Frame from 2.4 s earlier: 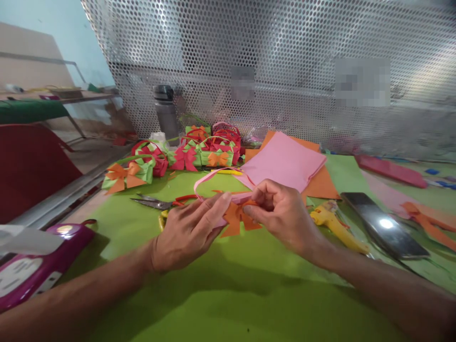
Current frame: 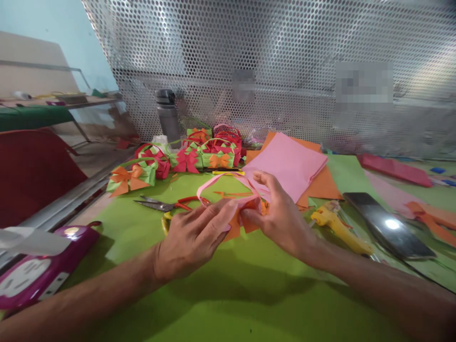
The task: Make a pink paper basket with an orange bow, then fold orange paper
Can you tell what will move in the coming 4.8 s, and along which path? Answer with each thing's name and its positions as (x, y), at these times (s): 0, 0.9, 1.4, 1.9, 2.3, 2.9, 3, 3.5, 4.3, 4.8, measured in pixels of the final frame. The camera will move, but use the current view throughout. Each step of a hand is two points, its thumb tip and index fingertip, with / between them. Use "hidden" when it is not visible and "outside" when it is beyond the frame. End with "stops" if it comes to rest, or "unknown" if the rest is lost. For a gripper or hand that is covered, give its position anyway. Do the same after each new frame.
pink paper basket with orange bow: (235, 212) (237, 215) (237, 215) (237, 216) (237, 216) (237, 216) (237, 216) (237, 216) (238, 217) (247, 221)
left hand: (225, 224)/(236, 202) (226, 226)/(236, 205) (226, 226)/(235, 206) (227, 225)/(235, 205) (227, 225)/(234, 206) (227, 225)/(238, 203) (225, 226)/(236, 204) (226, 224)/(236, 204) (227, 227)/(241, 204) (231, 231)/(240, 201)
right hand: (244, 208)/(251, 174) (244, 214)/(250, 170) (247, 215)/(249, 174) (247, 215)/(247, 177) (247, 212)/(247, 178) (248, 215)/(248, 177) (246, 215)/(249, 177) (249, 217)/(246, 178) (244, 218)/(244, 181) (254, 191)/(253, 174)

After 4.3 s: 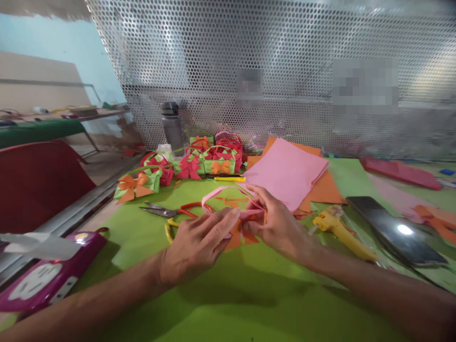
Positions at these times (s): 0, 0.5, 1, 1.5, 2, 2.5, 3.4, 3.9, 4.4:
pink paper basket with orange bow: (239, 222) (247, 226) (258, 204) (250, 195) (199, 180) (191, 177) stops
left hand: (228, 232)/(240, 210) (232, 236)/(240, 206) (229, 237)/(238, 231) (236, 252)/(242, 244) (235, 247)/(240, 240) (232, 248)/(239, 239) (232, 246)/(235, 245) (237, 244)/(235, 245) (239, 241)/(239, 240)
right hand: (245, 223)/(245, 186) (254, 197)/(253, 180) (270, 174)/(269, 169) (249, 173)/(253, 158) (200, 155)/(196, 146) (191, 148)/(193, 145) (220, 178)/(218, 178) (280, 197)/(278, 200) (289, 201)/(288, 201)

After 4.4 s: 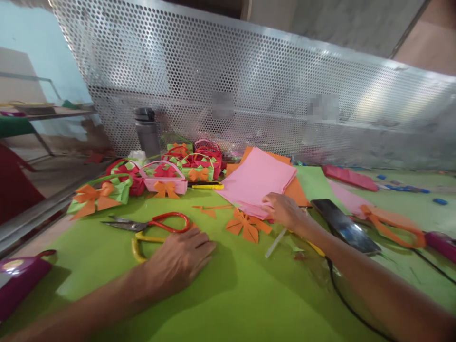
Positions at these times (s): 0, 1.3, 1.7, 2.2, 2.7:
left hand: (213, 251)/(214, 250) (260, 242)/(253, 228) (266, 226)/(260, 215) (266, 228)/(262, 217) (263, 225)/(259, 214)
right hand: (263, 206)/(262, 206) (254, 216)/(254, 218) (255, 217)/(254, 211) (260, 216)/(259, 211) (264, 213)/(257, 207)

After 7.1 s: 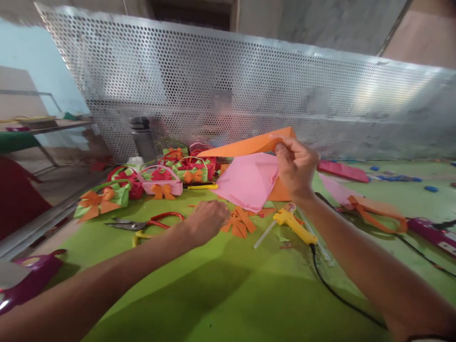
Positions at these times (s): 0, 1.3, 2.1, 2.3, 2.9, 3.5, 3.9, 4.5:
orange paper sheet: (251, 145) (215, 187) (209, 186) (207, 188) (207, 188) (209, 187) (198, 172) (191, 169)
loose orange paper bow: (238, 221) (116, 196) (101, 221) stops
orange paper scraps: (202, 210) (202, 210) (202, 210) (202, 210) (202, 210) (202, 210) (196, 218) (248, 218)
left hand: (226, 219)/(224, 220) (111, 208)/(121, 211) (148, 201)/(146, 206) (155, 205)/(152, 199) (138, 192)/(137, 183) (184, 182)/(189, 186) (158, 168)/(161, 179) (158, 167)/(160, 179)
right hand: (278, 144)/(271, 139) (237, 177)/(233, 173) (233, 184)/(227, 182) (233, 185)/(227, 184) (233, 186)/(227, 184) (225, 201)/(218, 184) (181, 246)/(184, 211) (234, 210)/(234, 202)

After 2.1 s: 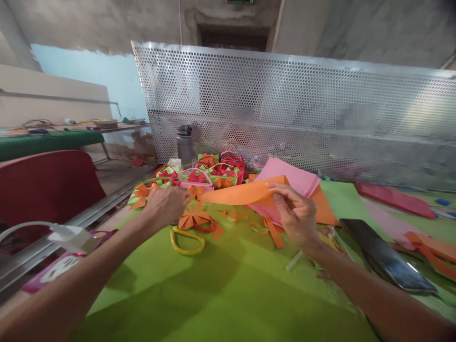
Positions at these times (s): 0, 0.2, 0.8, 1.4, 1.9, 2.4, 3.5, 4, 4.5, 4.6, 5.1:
orange paper sheet: (249, 193) (246, 194) (246, 195) (249, 193) (235, 178) (230, 174) (238, 183) (237, 184) (254, 200) (255, 209) (248, 217)
orange paper scraps: (232, 216) (232, 216) (232, 216) (232, 216) (225, 222) (276, 232) (287, 232) (303, 230) stops
left hand: (187, 199)/(184, 203) (190, 203)/(187, 197) (179, 188)/(178, 181) (223, 186)/(226, 190) (202, 169)/(202, 180) (202, 169)/(202, 180) (215, 179)/(211, 174) (210, 179)/(205, 191) (221, 200)/(225, 207) (217, 216)/(225, 221) (216, 246)/(218, 218)
right hand: (274, 194)/(268, 191) (273, 196)/(267, 194) (272, 196)/(266, 194) (266, 211)/(264, 192) (211, 247)/(215, 213) (261, 221)/(261, 213) (304, 240)/(305, 247) (245, 242)/(241, 226) (245, 246)/(250, 245) (241, 254)/(246, 256) (265, 240)/(263, 247)

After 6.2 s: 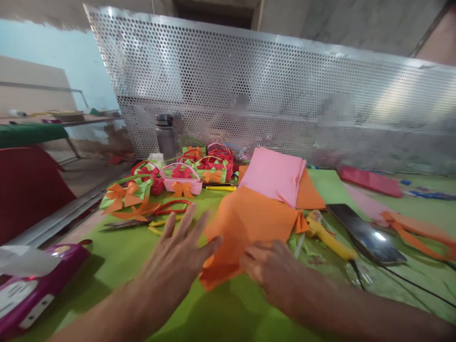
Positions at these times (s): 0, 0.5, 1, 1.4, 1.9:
orange paper sheet: (246, 228) (242, 226) (239, 232) (238, 250) (236, 257)
left hand: (194, 257)/(218, 243) (200, 268)/(213, 269) (211, 260)/(214, 276) (190, 260)/(197, 286) (213, 327)/(216, 277)
right hand: (263, 282)/(249, 282) (256, 251)/(258, 261) (250, 279)/(241, 273) (276, 301)/(268, 291) outside/(228, 320)

